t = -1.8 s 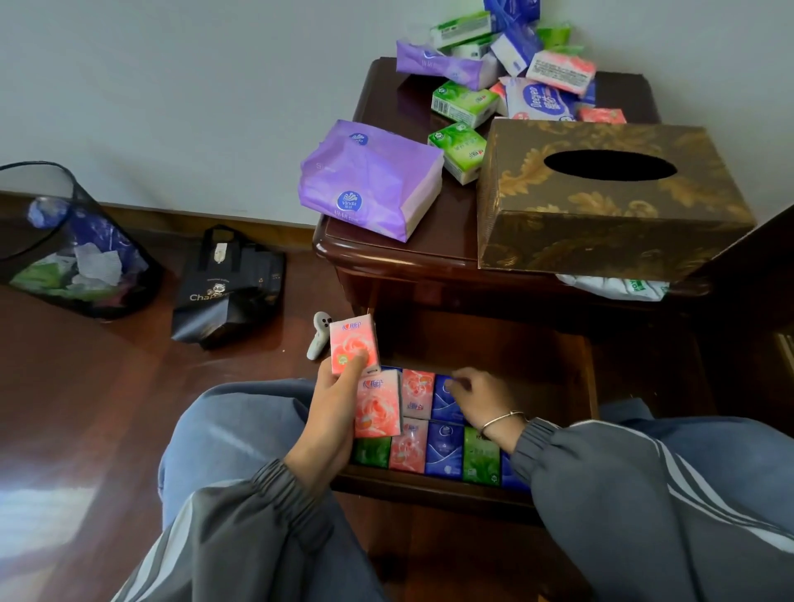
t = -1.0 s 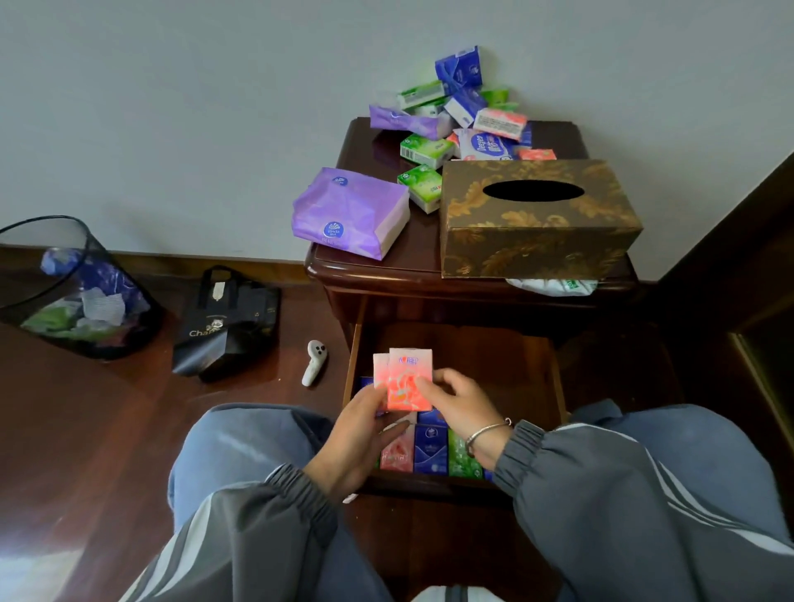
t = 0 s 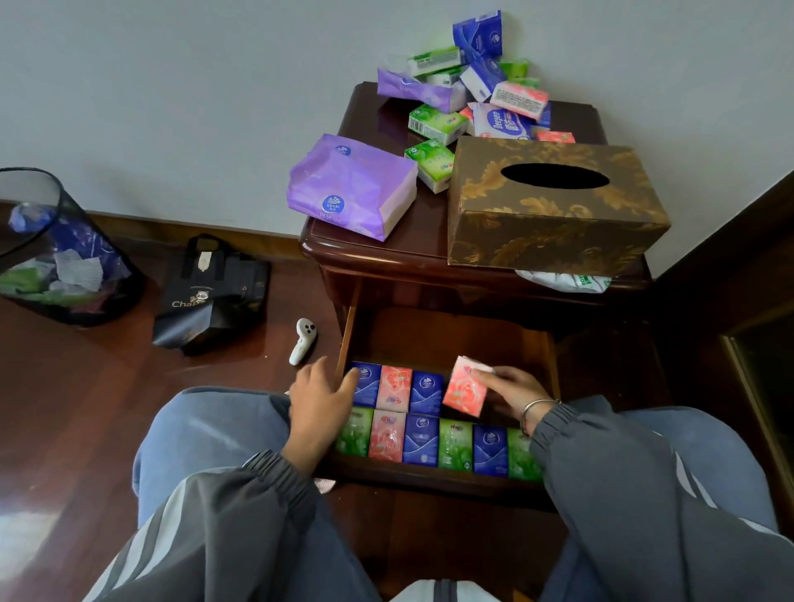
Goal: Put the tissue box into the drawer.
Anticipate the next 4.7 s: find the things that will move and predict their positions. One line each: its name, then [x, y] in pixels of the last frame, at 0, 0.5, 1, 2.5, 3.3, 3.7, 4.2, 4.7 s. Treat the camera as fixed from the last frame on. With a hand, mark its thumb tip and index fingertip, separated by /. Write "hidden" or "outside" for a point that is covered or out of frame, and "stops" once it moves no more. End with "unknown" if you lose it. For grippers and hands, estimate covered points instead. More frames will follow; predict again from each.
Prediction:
pair of pink pocket tissue packs: [466, 386] [458, 393] [458, 398] [498, 372] hidden hidden hidden hidden
pink pocket tissue pack: [520, 99] [520, 99] [520, 99] [520, 99] [533, 104] [498, 58] [436, 67] [400, 97]
pink pocket tissue pack: [555, 137] [555, 137] [555, 137] [555, 137] [555, 137] [561, 147] [588, 45] hidden
left hand: [354, 367]/[326, 357] [354, 384]/[350, 391] [357, 384]/[350, 391] [471, 108]/[472, 108] [532, 111]/[538, 82] [500, 69]/[496, 47] [438, 71]/[448, 65] [424, 58]/[439, 78]
right hand: [469, 373]/[478, 374] [456, 381]/[469, 385] [457, 383]/[461, 379] [557, 164]/[576, 137] [589, 140]/[584, 124] [547, 140]/[578, 150] [569, 50]/[573, 64] [451, 101]/[426, 106]

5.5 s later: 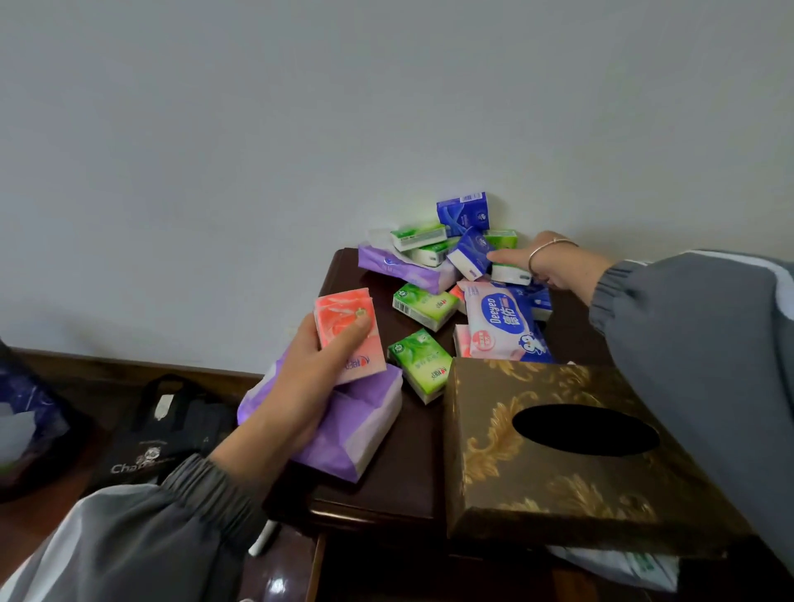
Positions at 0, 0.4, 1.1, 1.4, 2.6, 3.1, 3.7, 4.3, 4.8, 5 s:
pink pocket tissue pack: [350, 334] [345, 335] [322, 334] [324, 334] [306, 334] [306, 334] [321, 332] outside hidden hidden
pink pocket tissue pack: hidden hidden hidden hidden [348, 324] [350, 323] hidden hidden hidden outside
green pocket tissue pack: [511, 269] [530, 235] [429, 323] [350, 299] [392, 304] [410, 345] [415, 308] outside outside hidden
green pocket tissue pack: [422, 364] [422, 364] [422, 364] [422, 364] [422, 364] [422, 364] [434, 346] outside outside outside
left hand: [367, 320]/[364, 310] [358, 318]/[358, 309] [340, 315]/[349, 305] [337, 315]/[349, 302] [314, 310]/[334, 304] [318, 313]/[337, 310] [333, 306]/[345, 307] outside/[544, 558] unknown
right hand: [483, 253]/[519, 260] [515, 251]/[528, 243] [411, 265]/[417, 270] [389, 327]/[402, 312] [397, 298]/[401, 280] [418, 363]/[397, 312] [410, 339]/[409, 309] [683, 559]/[679, 473] outside outside

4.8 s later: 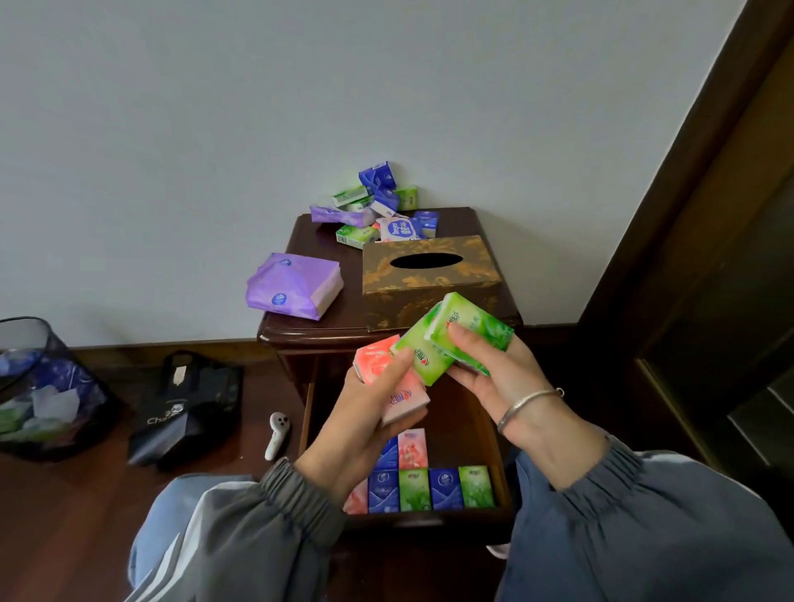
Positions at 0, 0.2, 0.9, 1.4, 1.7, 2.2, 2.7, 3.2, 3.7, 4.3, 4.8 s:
pink pocket tissue pack: [391, 379] [386, 387] [364, 421] [356, 445] [347, 442] [347, 427] [347, 423] [347, 424] [346, 424] [375, 441] [390, 438]
pink pocket tissue pack: hidden [382, 349] [381, 394] hidden hidden hidden hidden hidden hidden hidden hidden
green pocket tissue pack: [470, 333] [468, 344] [430, 417] [451, 424] [452, 422] [456, 442] [456, 441] [462, 448] [468, 453] [464, 444] [464, 444]
green pocket tissue pack: [423, 350] [419, 363] [406, 386] hidden hidden hidden hidden hidden hidden hidden hidden
left hand: [415, 353]/[416, 345] [419, 368]/[408, 354] [400, 418]/[404, 411] [383, 436]/[378, 443] [372, 435]/[367, 443] [372, 425]/[365, 431] [372, 420]/[364, 424] [371, 423]/[361, 426] [370, 421]/[361, 424] [402, 448]/[378, 430] [380, 423]/[383, 443]
right hand: [451, 330]/[450, 315] [452, 347]/[446, 331] [424, 440]/[421, 394] [453, 441]/[444, 405] [451, 441]/[445, 397] [458, 441]/[449, 427] [448, 444]/[430, 425] [452, 446]/[441, 430] [458, 451]/[450, 445] [385, 411]/[383, 402] [401, 437]/[395, 425]

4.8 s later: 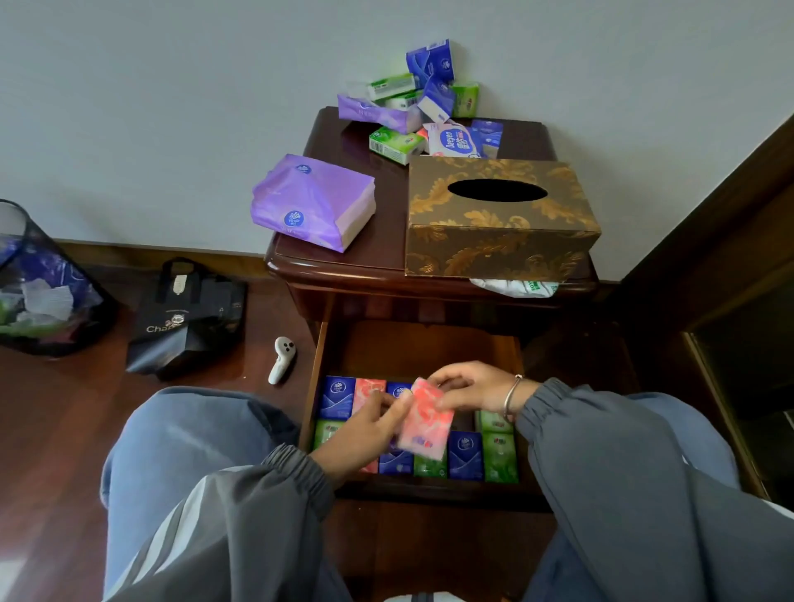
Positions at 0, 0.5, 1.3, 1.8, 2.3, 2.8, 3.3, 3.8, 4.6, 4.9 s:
pink pocket tissue pack: [427, 418] [457, 379] [460, 391] [463, 393] [462, 403] [460, 411] stops
brown and gold tissue box: [499, 217] [499, 217] [499, 217] [499, 217] [499, 217] [499, 217] [499, 217] [492, 219] [498, 194] [455, 299]
large purple tissue pack: [313, 202] [313, 202] [313, 202] [313, 202] [313, 202] [313, 202] [313, 202] [321, 203] [297, 194] [204, 222]
left hand: [410, 389]/[406, 407] [336, 417]/[310, 413] [338, 418]/[296, 405] [340, 418]/[297, 404] [342, 418]/[301, 407] [342, 423]/[313, 412] [332, 411]/[307, 400] [295, 243]/[276, 182] [281, 237]/[282, 227] [187, 273]/[175, 282]
right hand: [429, 404]/[423, 388] [461, 368]/[465, 359] [460, 380]/[461, 373] [462, 377]/[459, 370] [454, 388]/[451, 384] [463, 396]/[454, 375] [480, 320]/[464, 303] [491, 242]/[498, 189] [504, 234]/[499, 178] [496, 356]/[478, 280]

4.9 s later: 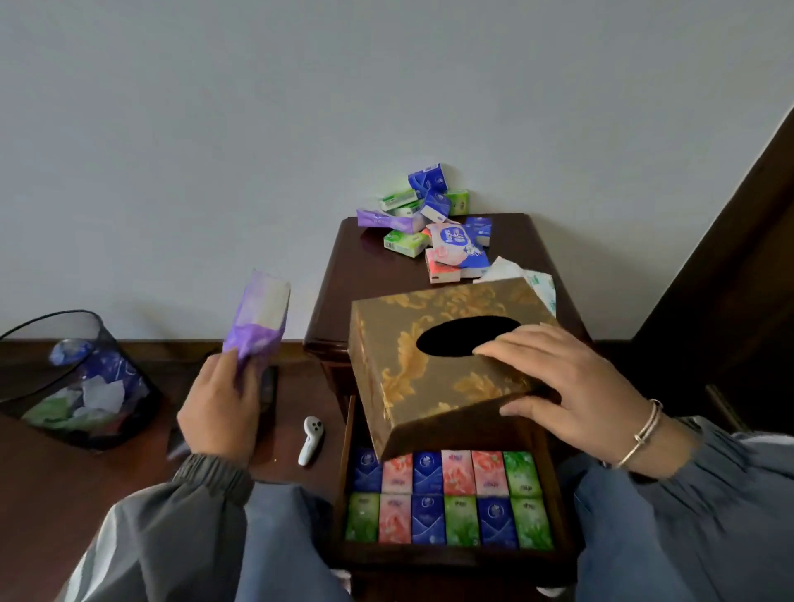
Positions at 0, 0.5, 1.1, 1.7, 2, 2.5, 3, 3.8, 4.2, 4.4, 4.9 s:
brown and gold tissue box: [459, 364] [441, 449] [429, 431] [415, 424] [414, 418] [419, 420] [407, 420] stops
large purple tissue pack: [258, 318] [266, 392] [273, 392] [283, 390] [281, 389] [280, 389] [285, 374] [432, 492] [505, 459] [508, 450] [500, 426]
left hand: [248, 360]/[239, 368] [257, 433]/[252, 437] [263, 425]/[257, 434] [275, 415]/[274, 424] [273, 413]/[272, 425] [273, 414]/[271, 428] [279, 411]/[272, 411] [413, 518]/[422, 515] [349, 486]/[336, 444] [347, 501]/[333, 495] [355, 504]/[344, 495]
right hand: [496, 407]/[475, 348] [452, 470]/[440, 428] [444, 434]/[442, 404] [422, 425]/[417, 396] [433, 436]/[421, 406] [461, 425]/[465, 417] [453, 450]/[456, 436] [476, 510]/[481, 510] [532, 503]/[534, 502] [526, 488]/[524, 481] [513, 449]/[517, 452]

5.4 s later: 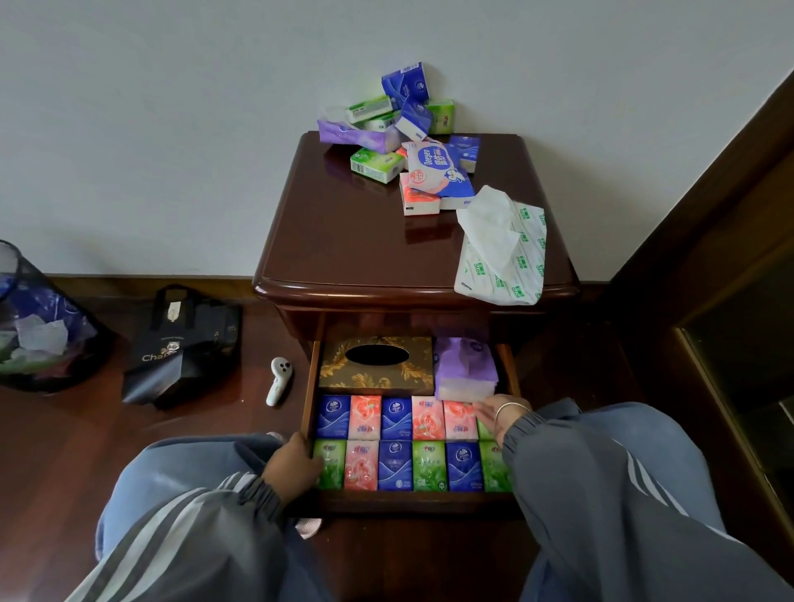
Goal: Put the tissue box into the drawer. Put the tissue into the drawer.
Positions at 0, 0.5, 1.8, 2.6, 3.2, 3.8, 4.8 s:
wooden nightstand drawer: [412, 324] [412, 324] [417, 322] [419, 345] [418, 403] [434, 404] [434, 404]
white and green tissue pack: [501, 248] [501, 248] [501, 248] [501, 248] [501, 248] [501, 248] [468, 243]
left hand: [318, 451]/[308, 438] [317, 452]/[307, 439] [299, 338]/[284, 298] [342, 372]/[344, 326] [401, 449]/[382, 467] [386, 431]/[381, 446] [450, 248]/[451, 242]
right hand: [479, 405]/[479, 397] [486, 408]/[484, 398] [534, 340]/[555, 307] [515, 388]/[511, 345] [467, 450]/[469, 449] [487, 412]/[477, 407] [533, 296]/[554, 258]

